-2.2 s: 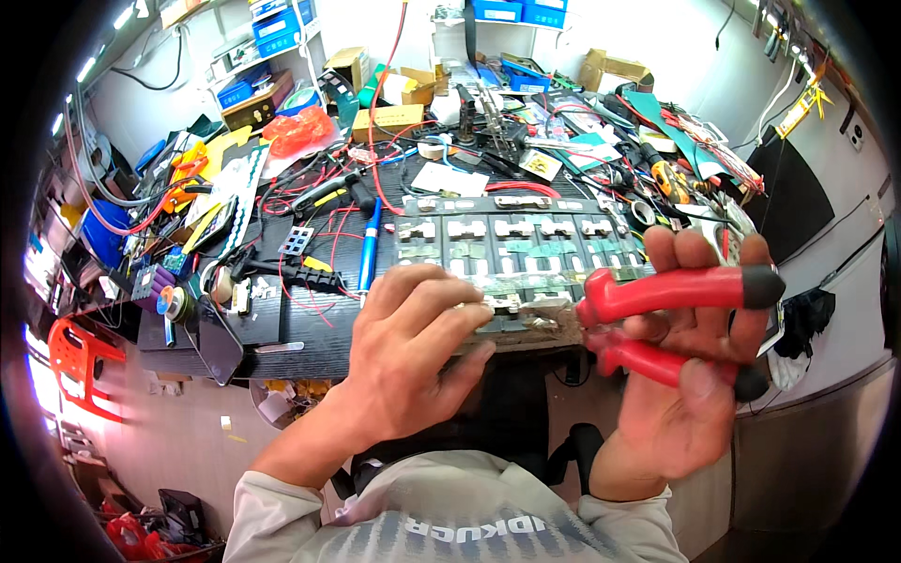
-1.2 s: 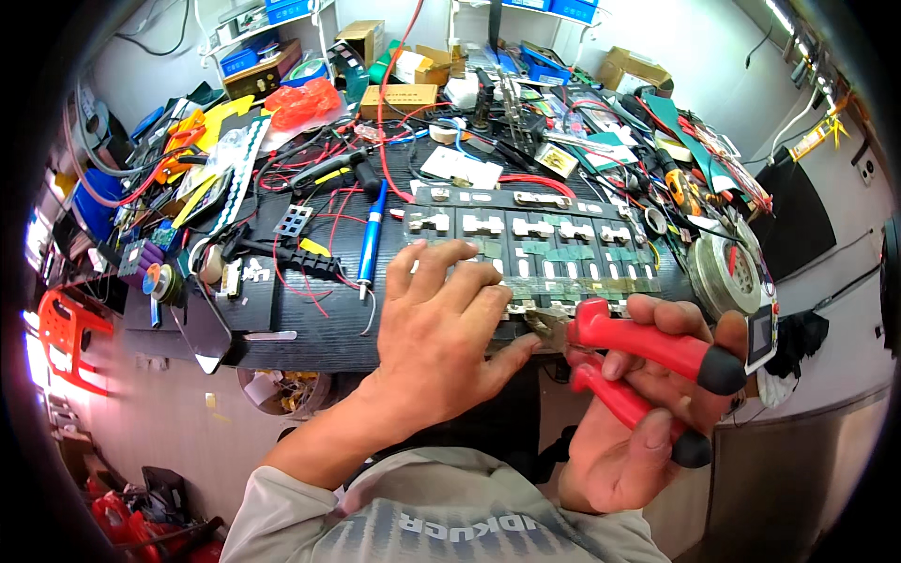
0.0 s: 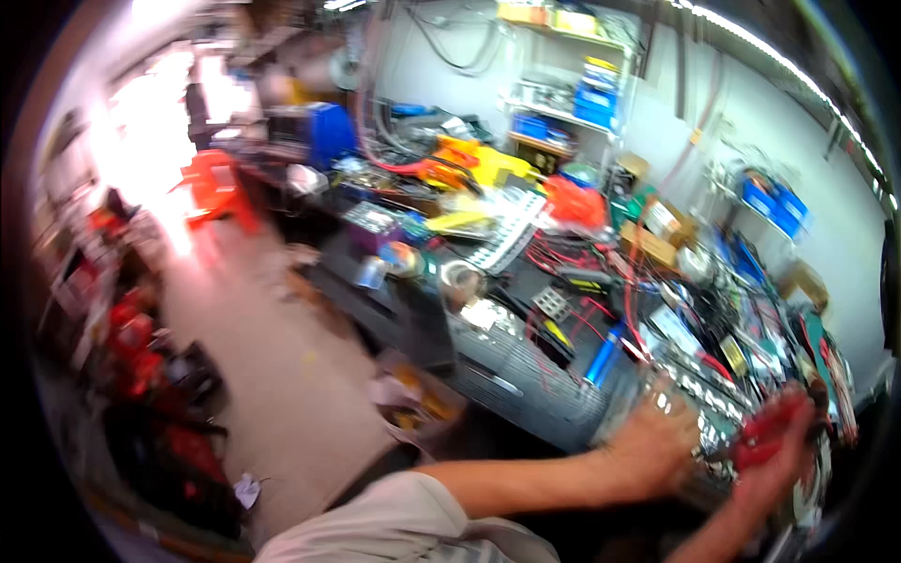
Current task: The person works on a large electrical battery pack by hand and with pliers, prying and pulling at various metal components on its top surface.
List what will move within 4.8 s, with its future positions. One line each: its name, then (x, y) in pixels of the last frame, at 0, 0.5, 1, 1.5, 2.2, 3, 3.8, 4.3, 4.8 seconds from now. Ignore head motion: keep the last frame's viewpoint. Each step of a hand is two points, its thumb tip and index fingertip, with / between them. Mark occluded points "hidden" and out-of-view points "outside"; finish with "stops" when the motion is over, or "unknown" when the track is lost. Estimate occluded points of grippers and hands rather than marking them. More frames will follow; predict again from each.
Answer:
red-handled pliers: (757, 439) (762, 454) (756, 450) (762, 436) (758, 445) (760, 463) (763, 448) (757, 444) (754, 447)
left hand: (693, 467)/(686, 440) (682, 472)/(688, 440) (683, 480)/(681, 440) (680, 480)/(684, 440) (677, 474)/(685, 438) (685, 480)/(703, 409) stops
right hand: (813, 403)/(793, 384) (802, 432)/(804, 405) (810, 432)/(802, 401) (830, 424)/(812, 369) (811, 448)/(814, 380) (822, 450)/(821, 421) (833, 428)/(820, 391) (813, 432)/(817, 376) (803, 427)/(798, 408)

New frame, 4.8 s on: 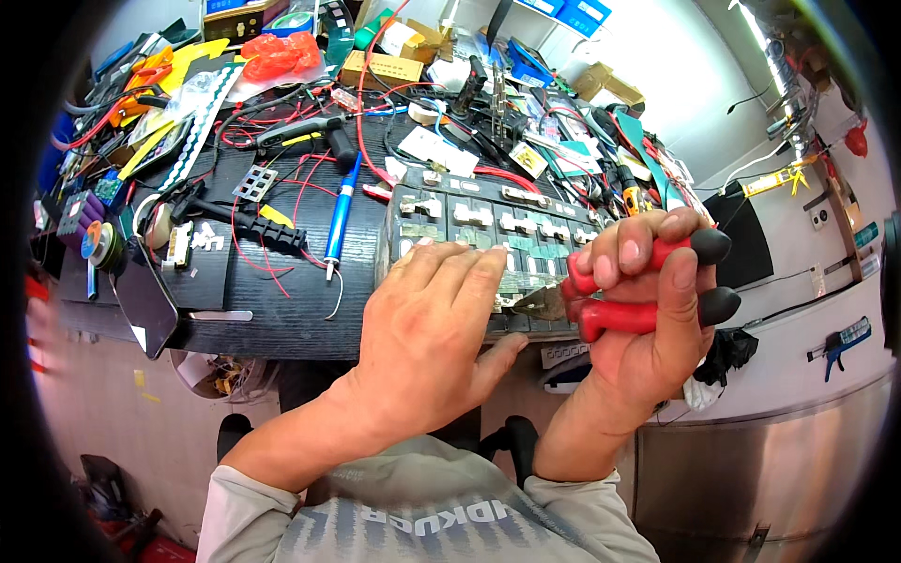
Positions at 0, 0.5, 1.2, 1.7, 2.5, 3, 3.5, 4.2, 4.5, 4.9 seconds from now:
red-handled pliers: (608, 298) (609, 299) (609, 315) (591, 296) (631, 293) (633, 284) (654, 276) (628, 260) (625, 313) (534, 365)
left hand: (508, 338)/(504, 252) (502, 336)/(487, 256) (509, 345)/(483, 273) (504, 344)/(488, 285) (496, 343)/(489, 273) (491, 343)/(482, 270) (480, 337)/(470, 268) (482, 334)/(472, 269) (494, 333)/(479, 269) (495, 332)/(479, 262)
right hand: (697, 267)/(669, 229) (696, 273)/(678, 233) (694, 325)/(676, 257) (704, 299)/(667, 224) (753, 290)/(717, 206) (761, 291)/(722, 189) (733, 250)/(681, 156) (659, 202)/(606, 179) (714, 333)/(678, 290) (620, 485)/(611, 395)

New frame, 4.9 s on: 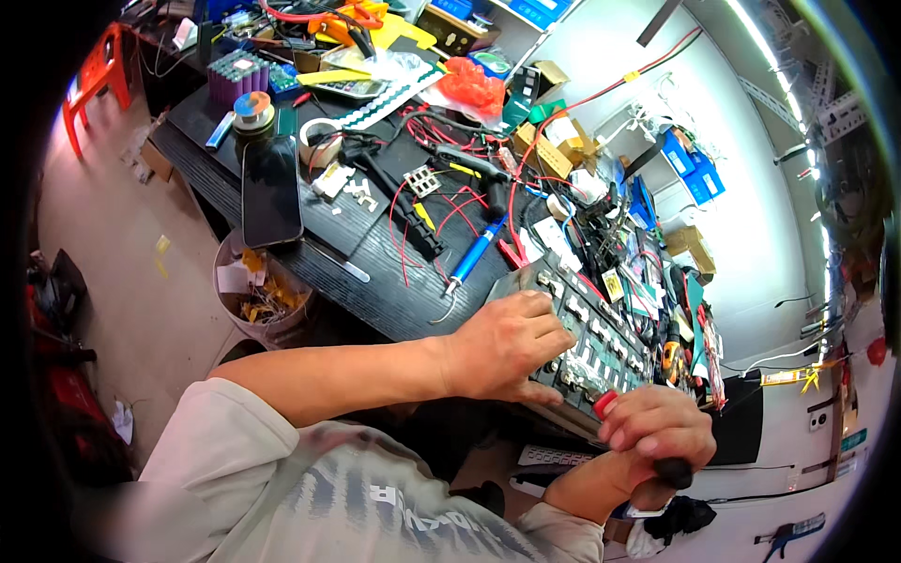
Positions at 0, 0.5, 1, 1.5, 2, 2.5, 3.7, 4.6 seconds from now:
red-handled pliers: (614, 411) (662, 384) (665, 380) (661, 369) (654, 413) (645, 399) (609, 470) (653, 445)
small metal connector strip: (573, 380) (573, 379) (572, 379) (573, 379) (574, 382) (575, 386) (484, 445) hidden
left hand: (552, 398)/(571, 342) (546, 398)/(573, 343) (544, 401)/(568, 342) (546, 402)/(571, 343) (546, 400)/(580, 331) (548, 392)/(588, 302) (500, 446)/(507, 437) (391, 366)/(399, 376)
right hand: (633, 512)/(654, 440) (738, 416)/(720, 347) (752, 410)/(733, 323) (732, 394)/(700, 335) (728, 453)/(704, 401) (734, 409)/(705, 365) (682, 498)/(668, 469) (732, 487)/(739, 419)

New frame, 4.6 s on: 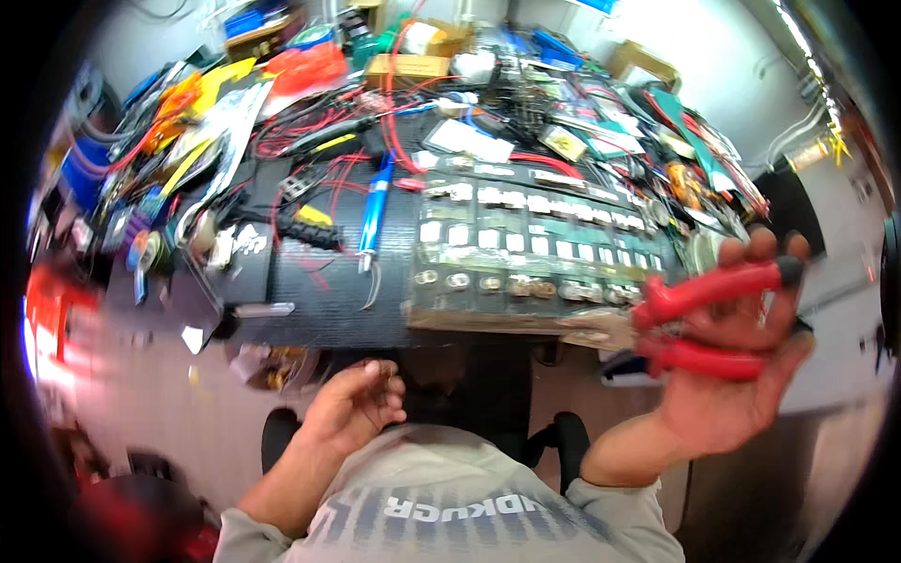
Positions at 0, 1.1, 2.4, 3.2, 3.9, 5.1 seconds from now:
red-handled pliers: (683, 324) (666, 271) (604, 275) (694, 396) (613, 430) (475, 421)
small metal scrap: (543, 289) (543, 289) (551, 289) (588, 320) (495, 384) (373, 392)
left hand: (372, 366)/(387, 370) (276, 350)/(266, 335) (306, 342)/(299, 324) (313, 346)/(310, 334) (489, 388)/(497, 383) (358, 391)/(357, 391)
right hand: (811, 352)/(786, 242) (809, 260)/(760, 155) (654, 187)/(652, 179) (790, 488)/(806, 396) (678, 484)/(658, 411) (512, 457)/(519, 333)

